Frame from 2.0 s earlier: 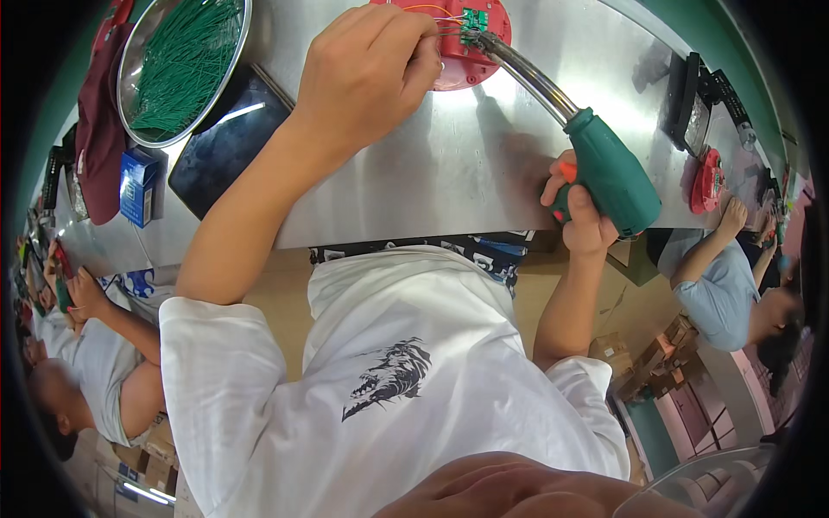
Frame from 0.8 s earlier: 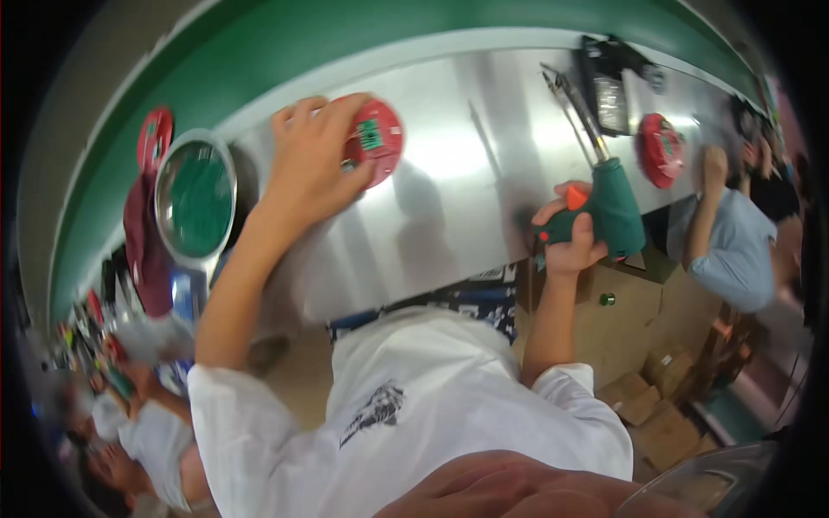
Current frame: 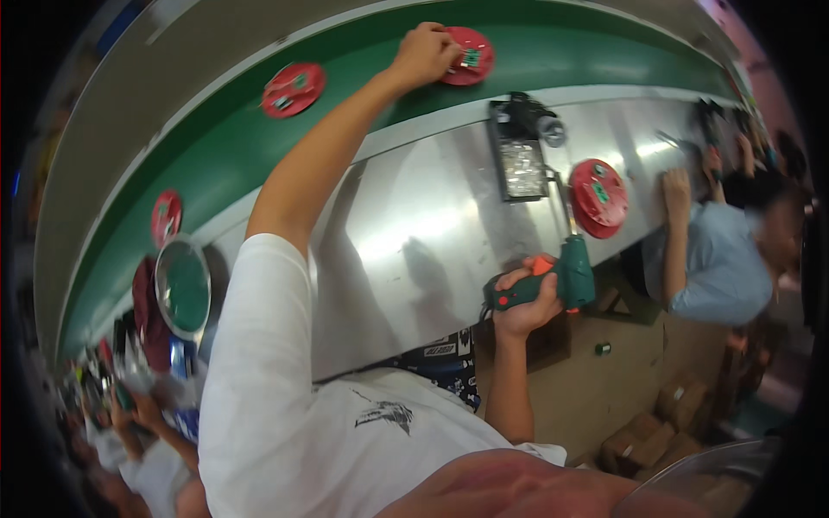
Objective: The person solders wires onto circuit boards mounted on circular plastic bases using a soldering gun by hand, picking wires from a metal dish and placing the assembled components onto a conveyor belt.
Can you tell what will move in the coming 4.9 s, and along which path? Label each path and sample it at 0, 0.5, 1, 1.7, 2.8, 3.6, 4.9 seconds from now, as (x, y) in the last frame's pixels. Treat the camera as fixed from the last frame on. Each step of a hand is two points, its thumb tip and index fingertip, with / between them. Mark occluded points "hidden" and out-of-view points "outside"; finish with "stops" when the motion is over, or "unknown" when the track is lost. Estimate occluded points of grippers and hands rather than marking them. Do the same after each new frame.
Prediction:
green soldering gun: (574, 269) (572, 249) (483, 246) (479, 241) (437, 293) (419, 308) (438, 280)
red round base with circuit board: (464, 56) (305, 264) stops
short green wire: hidden hidden hidden (175, 249) (283, 285) (295, 275) (297, 275)
left hand: (459, 49)/(454, 46) (283, 258)/(277, 250) (204, 245)/(202, 238) (175, 254)/(175, 244) (279, 290)/(276, 281) (296, 286)/(290, 279) (299, 282)/(294, 278)
right hand: (555, 275)/(545, 256) (556, 258)/(533, 247) (466, 266)/(459, 245) (464, 263)/(457, 242) (419, 318)/(415, 279) (411, 333)/(396, 309) (423, 307)/(419, 278)

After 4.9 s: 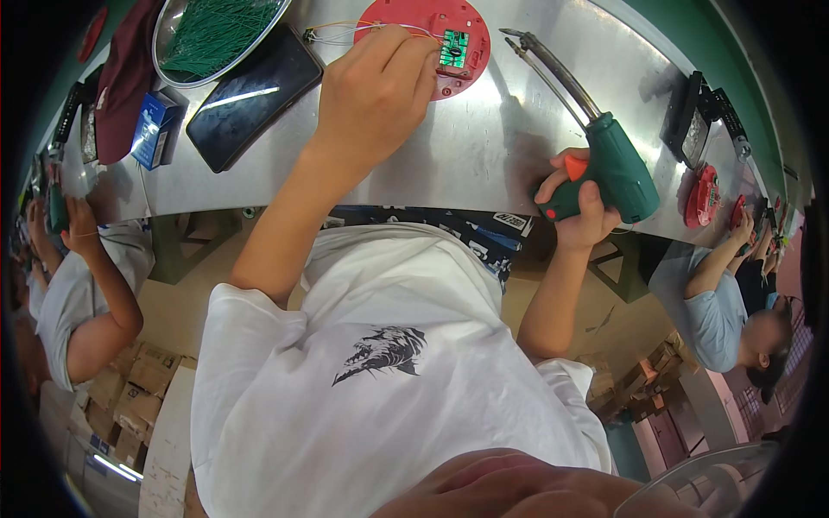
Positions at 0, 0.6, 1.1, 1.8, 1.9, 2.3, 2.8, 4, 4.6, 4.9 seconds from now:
green soldering gun: (619, 166) (621, 163) (617, 165) (582, 189) (582, 188) (587, 179) (615, 194) (669, 243) (659, 239) (665, 233)
red round base with circuit board: (427, 43) (427, 43) (427, 43) (427, 43) (427, 43) (427, 43) (427, 43) outside outside outside
red round base with circuit board: (655, 5) (655, 5) (655, 5) (655, 5) (655, 5) (655, 5) (655, 5) (655, 5) (680, 23) (574, 29)
short green wire: (438, 48) (343, 40) (406, 48) (430, 57) (431, 57) (434, 56) (434, 55) hidden hidden hidden
left hand: (431, 59)/(434, 49) (329, 53)/(334, 35) (381, 49)/(391, 27) (411, 70)/(414, 60) (411, 70)/(414, 62) (417, 68)/(417, 62) (417, 66)/(415, 65) outside (686, 20)/(680, 12) (585, 24)/(575, 17)
right hand: (593, 182)/(582, 144) (594, 177)/(589, 136) (589, 181)/(582, 141) (537, 201)/(546, 169) (537, 203)/(543, 167) (548, 204)/(546, 162) (580, 208)/(582, 163) (654, 238)/(653, 210) (649, 227)/(649, 207) (655, 221)/(650, 201)

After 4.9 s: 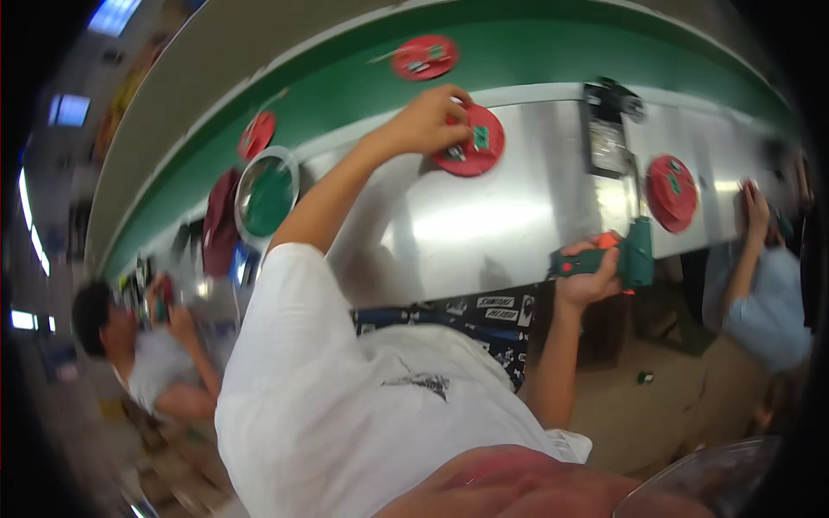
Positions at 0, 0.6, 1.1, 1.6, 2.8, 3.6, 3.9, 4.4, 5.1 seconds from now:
green soldering gun: (636, 253) (639, 223) (637, 219) (623, 224) (502, 246) (556, 213) (554, 208) (563, 231) (580, 235)
red round base with circuit board: (469, 140) (380, 207) stops
red round base with circuit board: (256, 135) (256, 135) (256, 135) (256, 135) (256, 135) (256, 135) (256, 135) (256, 135) (442, 135)
short green wire: hidden hidden hidden (252, 166) (386, 209) hidden hidden hidden hidden
left hand: (465, 133)/(461, 131) (285, 176)/(285, 169) (289, 178)/(288, 173) (245, 175)/(245, 169) (385, 222)/(379, 221) (404, 227)/(392, 217) (400, 224)/(391, 212) (350, 154)/(350, 149) (436, 134)/(422, 105)
right hand: (615, 248)/(607, 234) (620, 228)/(610, 217) (619, 227)/(607, 216) (599, 233)/(596, 217) (485, 271)/(478, 250) (539, 233)/(532, 221) (543, 221)/(527, 218) (543, 240)/(534, 225) (557, 242)/(541, 227)

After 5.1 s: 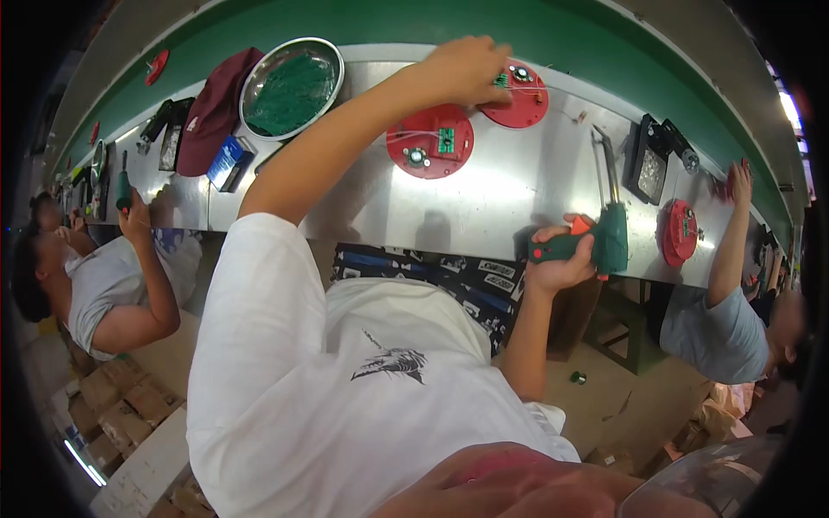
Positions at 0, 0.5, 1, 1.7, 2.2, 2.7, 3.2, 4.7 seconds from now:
green soldering gun: (610, 237) (548, 227) (542, 228) (606, 210) (620, 193) (628, 208) (628, 215) (633, 224)
red round base with circuit board: (430, 140) (430, 140) (430, 140) (430, 140) (430, 140) (438, 130) (392, 9) (534, 37)
left hand: (506, 91)/(500, 57) (426, 155)/(428, 146) (430, 154)/(434, 146) (433, 166)/(429, 156) (436, 155)/(432, 141) (439, 125)/(446, 118) (422, 32)/outside (98, 232)/(83, 233)
right hand: (590, 236)/(575, 217) (521, 241)/(521, 215) (515, 247)/(516, 222) (583, 223)/(584, 197) (612, 201)/(590, 189) (622, 210)/(598, 195) (620, 217)/(595, 200) (606, 219)/(599, 202)

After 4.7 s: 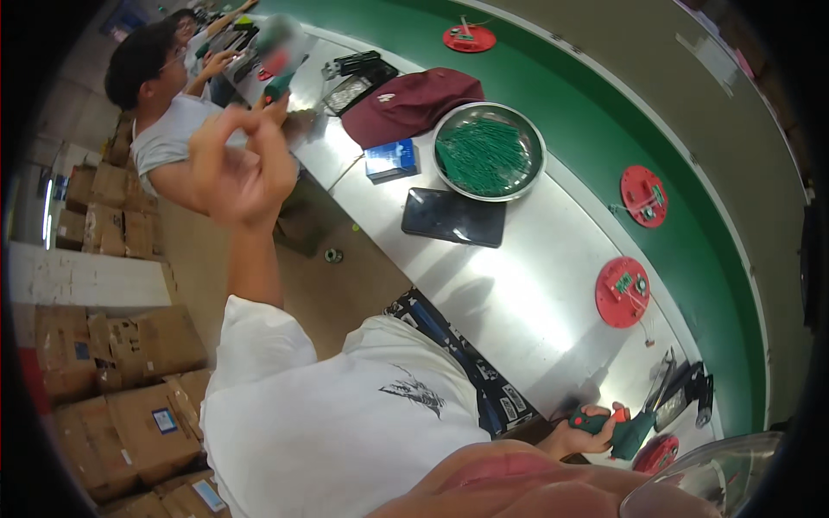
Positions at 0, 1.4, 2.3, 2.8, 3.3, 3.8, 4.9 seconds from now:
green soldering gun: (633, 433) (636, 423) (636, 424) (636, 420) (636, 417) (574, 378) (588, 386)
red round base with circuit board: (469, 38) (540, 77) (529, 272) stops
short green wire: hidden hidden hidden hidden (517, 152) (535, 276) (535, 276)
left hand: (254, 120)/(242, 108) (537, 84)/(533, 67) (529, 235)/(538, 239) (507, 145)/(509, 140) (510, 150)/(516, 148) (526, 281)/(528, 276) (527, 280)/(528, 278)
right hand: (619, 418)/(623, 402) (624, 410)/(624, 398) (624, 413)/(625, 400) (620, 410)/(622, 397) (614, 409)/(620, 393) (546, 383)/(567, 358) (556, 390)/(577, 361)

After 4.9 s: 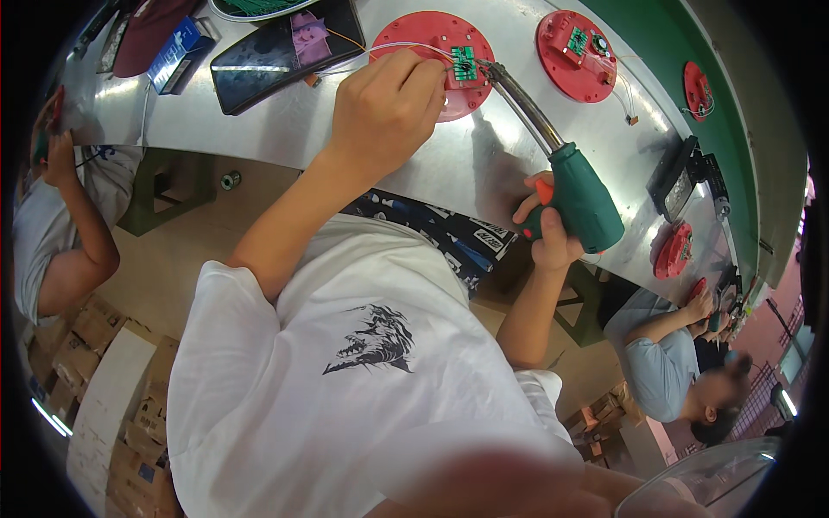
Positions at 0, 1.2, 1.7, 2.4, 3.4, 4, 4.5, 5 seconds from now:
green soldering gun: (583, 196) (581, 187) (638, 201) (647, 210) (653, 211) (649, 207) (604, 202) (621, 205)
red round base with circuit board: (434, 65) (434, 65) (434, 65) (459, 74) (745, 196) stops
short green wire: hidden hidden hidden hidden hidden outside (456, 82) hidden
left hand: (437, 79)/(436, 76) (435, 85)/(447, 65) (433, 89)/(446, 70) (452, 86)/(465, 38) outside outside (442, 84)/(447, 75) (492, 114)/(485, 80)
right hand: (544, 212)/(554, 164) (543, 209)/(548, 166) (615, 211)/(597, 181) (632, 213)/(616, 184) (640, 208)/(624, 181) (633, 202)/(619, 178) (568, 209)/(584, 172) (595, 208)/(591, 184)

